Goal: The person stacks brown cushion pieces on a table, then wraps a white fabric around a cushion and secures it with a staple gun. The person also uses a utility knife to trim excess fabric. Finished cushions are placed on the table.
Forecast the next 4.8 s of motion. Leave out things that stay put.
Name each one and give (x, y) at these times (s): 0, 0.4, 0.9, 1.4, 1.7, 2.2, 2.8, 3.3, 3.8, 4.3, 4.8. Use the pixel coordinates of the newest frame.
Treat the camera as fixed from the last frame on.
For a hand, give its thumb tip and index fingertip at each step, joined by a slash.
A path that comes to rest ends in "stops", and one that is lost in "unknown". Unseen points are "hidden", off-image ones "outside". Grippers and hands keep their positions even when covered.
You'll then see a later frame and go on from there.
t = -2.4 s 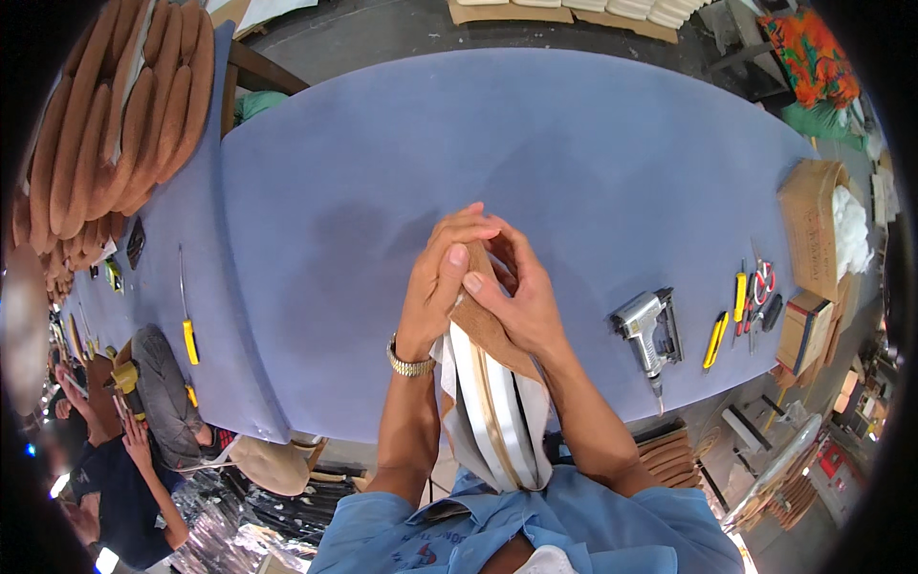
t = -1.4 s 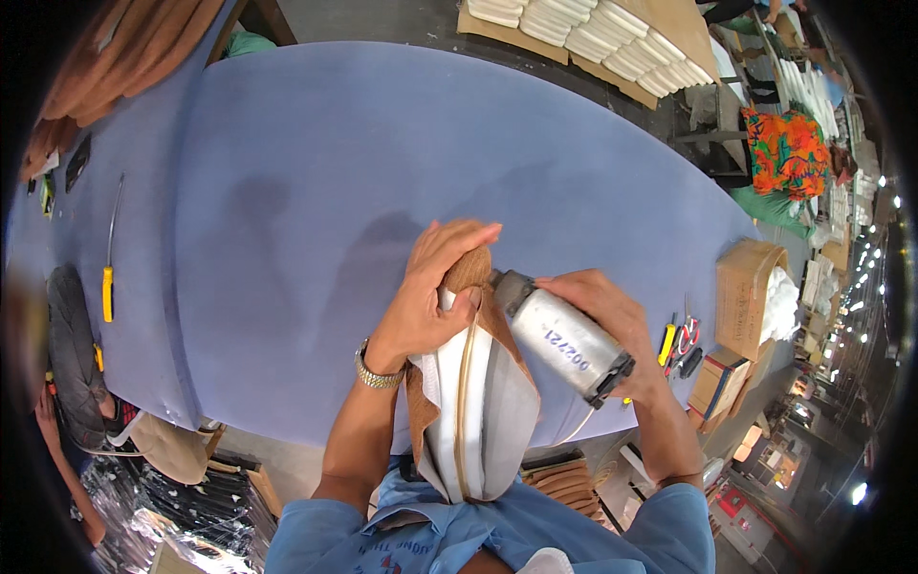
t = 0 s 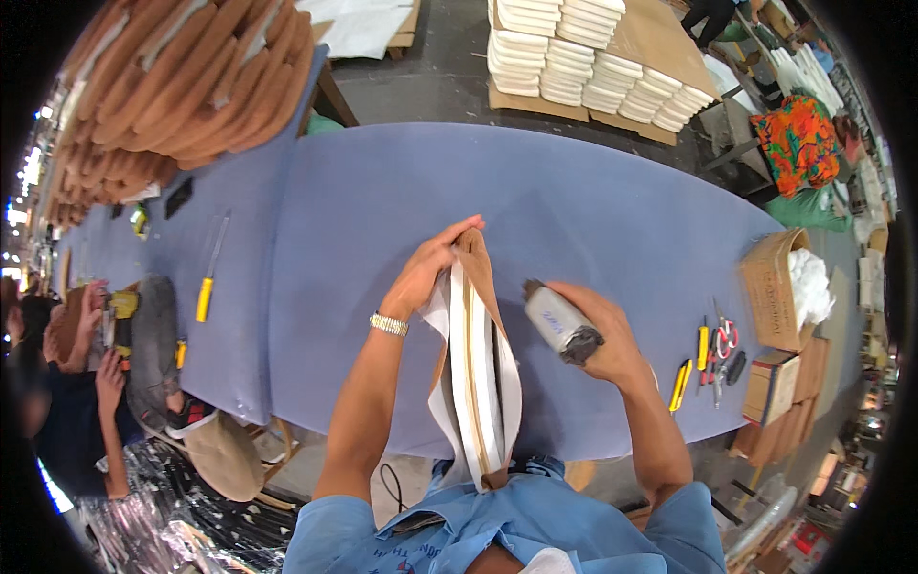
brown fabric-covered cushion with white lining: (475, 359) (458, 377) (540, 482) (483, 534) (376, 468) (392, 413) (427, 515) (402, 554) (396, 488) (486, 426) (498, 400)
silver pneumatic staple gun: (561, 321) (601, 351) (609, 360) stops
left hand: (464, 250)/(475, 220) (474, 250)/(445, 225) (534, 507)/(504, 490) (508, 546)/(461, 503) (336, 515)/(297, 470) (333, 461)/(343, 448) (366, 493)/(391, 427) (351, 558)/(337, 520) (310, 479)/(316, 459) (417, 432)/(432, 419) (437, 416)/(454, 403)
right hand: (553, 342)/(554, 282) (595, 368)/(603, 344) (615, 416)/(607, 352) (507, 558)/(497, 485) (373, 458)/(365, 404) (465, 363)/(474, 334) (439, 565)/(434, 573) outside (470, 488)/(465, 470) (472, 498)/(477, 480) (470, 484)/(473, 483)

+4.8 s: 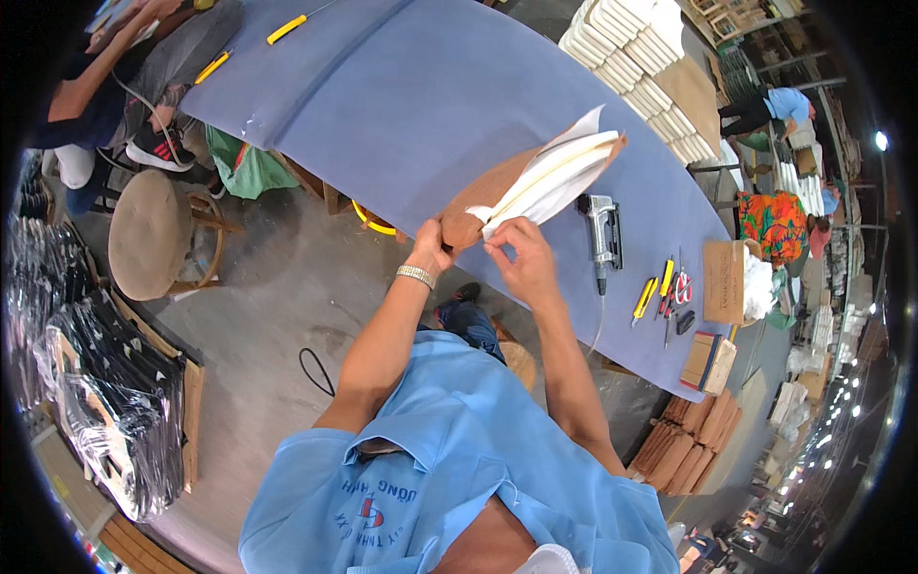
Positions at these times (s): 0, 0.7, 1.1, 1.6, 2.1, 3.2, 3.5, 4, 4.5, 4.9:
brown fabric-covered cushion with white lining: (534, 182) (534, 176) (539, 162) (530, 167) (525, 154) (519, 153) (522, 155) (529, 164) stops
silver pneumatic staple gun: (602, 234) (602, 234) (602, 234) (602, 234) (602, 234) (602, 234) (602, 234) (598, 223) (588, 252) (515, 247)
left hand: (442, 215)/(460, 212) (458, 246)/(448, 214) (470, 224)/(464, 190) (473, 228)/(458, 197) (457, 222)/(454, 194) (456, 216)/(440, 198) (448, 215)/(435, 200) (458, 221)/(440, 202) (470, 228)/(452, 204) (468, 231)/(458, 202)
right hand: (489, 245)/(495, 242) (470, 225)/(476, 218) (487, 208)/(490, 203) (481, 212)/(490, 212) (466, 213)/(476, 216) (455, 220)/(464, 220) (457, 225)/(462, 220) (584, 241)/(605, 220) (570, 269)/(572, 258) (506, 275)/(507, 247)

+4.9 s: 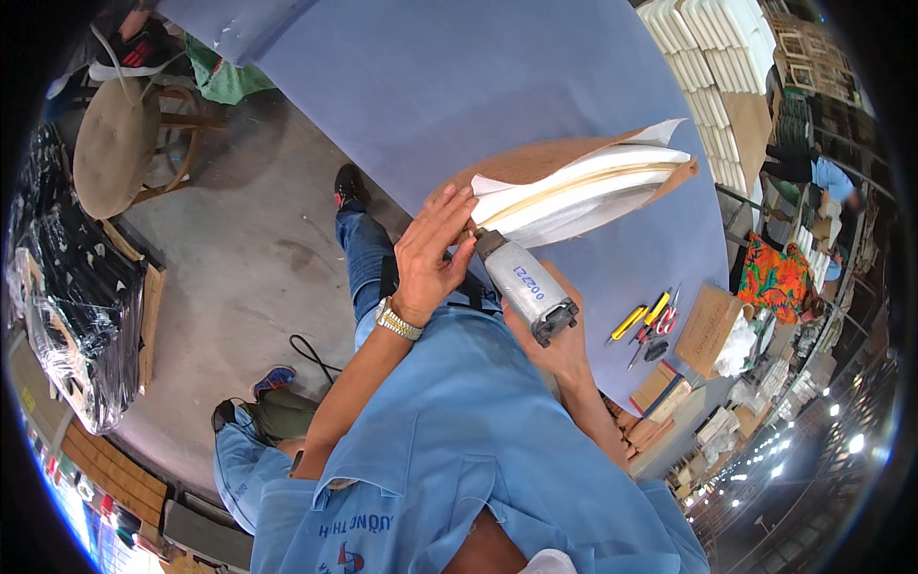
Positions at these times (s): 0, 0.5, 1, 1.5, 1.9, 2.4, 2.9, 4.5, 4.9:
brown fabric-covered cushion with white lining: (571, 187) (563, 194) (557, 191) (561, 220) (553, 204) (562, 208) (558, 202) (553, 232) (554, 214)
silver pneumatic staple gun: (525, 284) (508, 294) (506, 290) (595, 302) (607, 304) stops
left hand: (475, 236)/(475, 200) (462, 249)/(472, 209) (462, 257)/(466, 208) (478, 266)/(463, 217) (453, 262)/(442, 206) (431, 265)/(434, 208) (391, 258)/(397, 219) (615, 229)/(644, 216) (622, 218)/(641, 210)
right hand: (504, 313)/(515, 278) (490, 308)/(500, 277) (483, 304)/(494, 277) (580, 306)/(596, 299) (650, 218)/(669, 215) (642, 207)/(651, 202) (655, 210)/(655, 212) (628, 236)/(628, 237) (634, 221)/(632, 223)

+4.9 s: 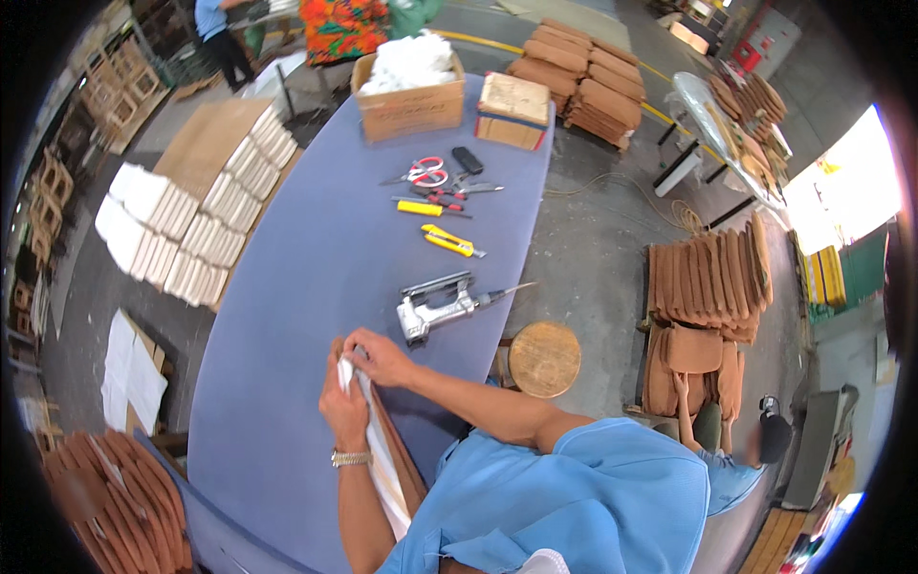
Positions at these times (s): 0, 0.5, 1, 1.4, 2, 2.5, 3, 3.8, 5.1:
brown fabric-covered cushion with white lining: (382, 445) (359, 403) (371, 405) (389, 421) (411, 404) (419, 404) (426, 428) (412, 420) (429, 440)
left hand: (351, 376)/(333, 354) (359, 373)/(337, 353) (384, 381)/(351, 364) (397, 385)/(365, 369) (428, 371)/(394, 365) (442, 376)/(407, 360) (423, 369)/(393, 356) (412, 341)/(379, 339) (512, 502)/(473, 517)
right hand: (346, 356)/(349, 351) (462, 325)/(458, 324) (511, 228)/(509, 227) (532, 125)/(536, 121) (541, 128)/(545, 132) (509, 115)/(511, 113) (471, 115)/(475, 115) (439, 161)/(440, 159) (434, 482)/(435, 481)

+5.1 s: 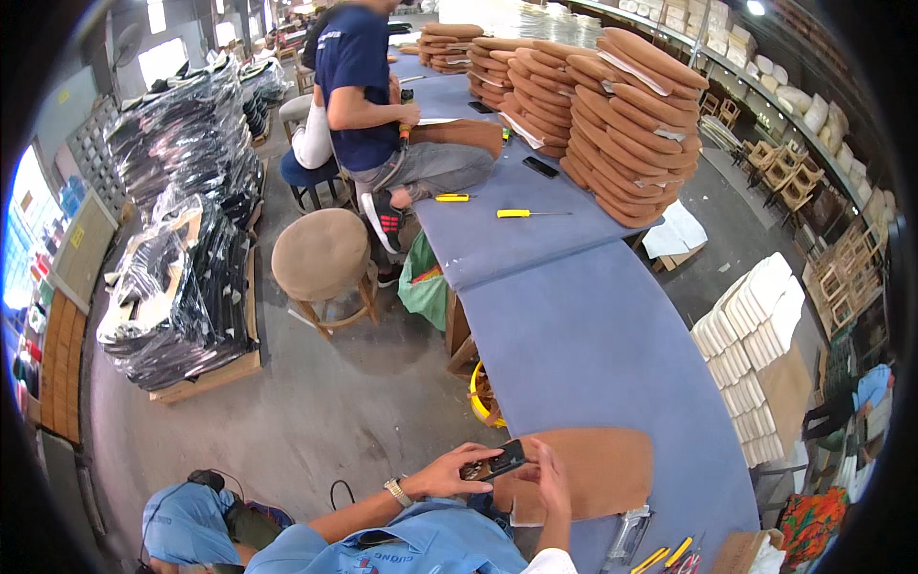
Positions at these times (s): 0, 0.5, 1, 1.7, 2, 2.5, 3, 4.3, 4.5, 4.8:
brown fabric-covered cushion with white lining: (577, 474) (573, 480) (575, 490) (570, 491) (575, 482) (613, 468) (680, 421) (649, 506) (648, 516) (639, 521)
black smartphone: (492, 462) (509, 360) (534, 254) (546, 191) stops
left hand: (488, 490)/(501, 452) (509, 369)/(505, 354) (523, 237)/(537, 256) (544, 207)/(538, 202) (558, 385)/(559, 379) (595, 431)/(580, 430) (633, 433)/(629, 435) (550, 534)/(576, 497) (563, 540)/(587, 493) (640, 509)/(676, 471)
right hand: (545, 450)/(531, 445) (574, 513)/(567, 513) (567, 529)/(554, 531) (553, 523)/(536, 539) (556, 520)/(544, 530) (602, 485)/(610, 485) (615, 459)/(655, 443) (664, 482)/(674, 474) (660, 492)/(668, 485) (664, 490)/(670, 487)

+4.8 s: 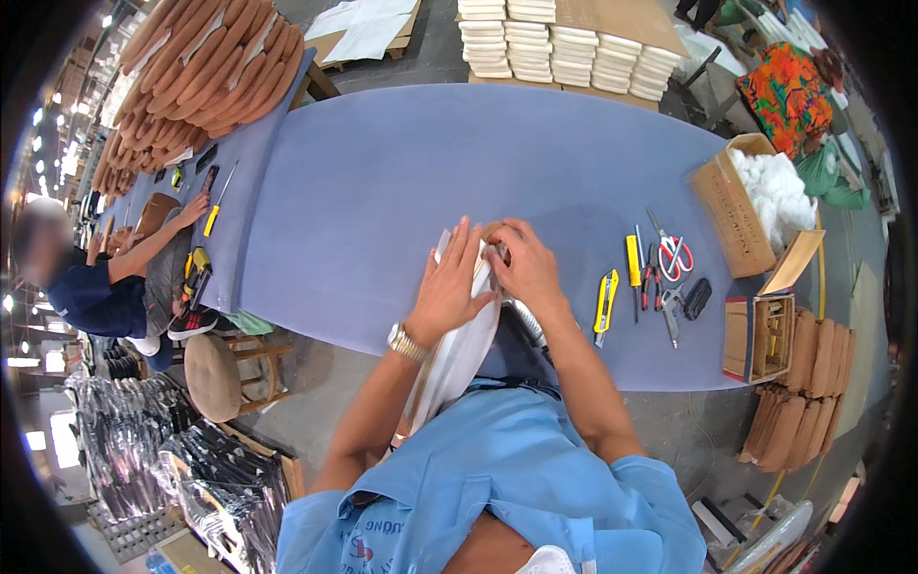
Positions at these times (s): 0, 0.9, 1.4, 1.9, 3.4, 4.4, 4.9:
brown fabric-covered cushion with white lining: (452, 337) (446, 321) (454, 327) (454, 321) (470, 287) (472, 319) (459, 338)
silver pneumatic staple gun: (528, 323) (528, 323) (528, 323) (538, 303) (532, 261) (589, 337) (589, 337)
yellow utility knife: (605, 304) (605, 304) (605, 304) (605, 304) (605, 304) (602, 292) (452, 279)
left hand: (487, 296)/(471, 229) (483, 213)/(482, 202) (504, 271)/(489, 233) (495, 270)/(478, 235) (489, 295)/(493, 248) (499, 263)/(475, 227) (438, 255)/(455, 241)
right hand: (494, 252)/(498, 242) (498, 258)/(501, 256) (505, 273)/(504, 269) (513, 330)/(519, 295) (525, 318)/(528, 269) (591, 308)/(609, 291) (489, 300)/(494, 265)

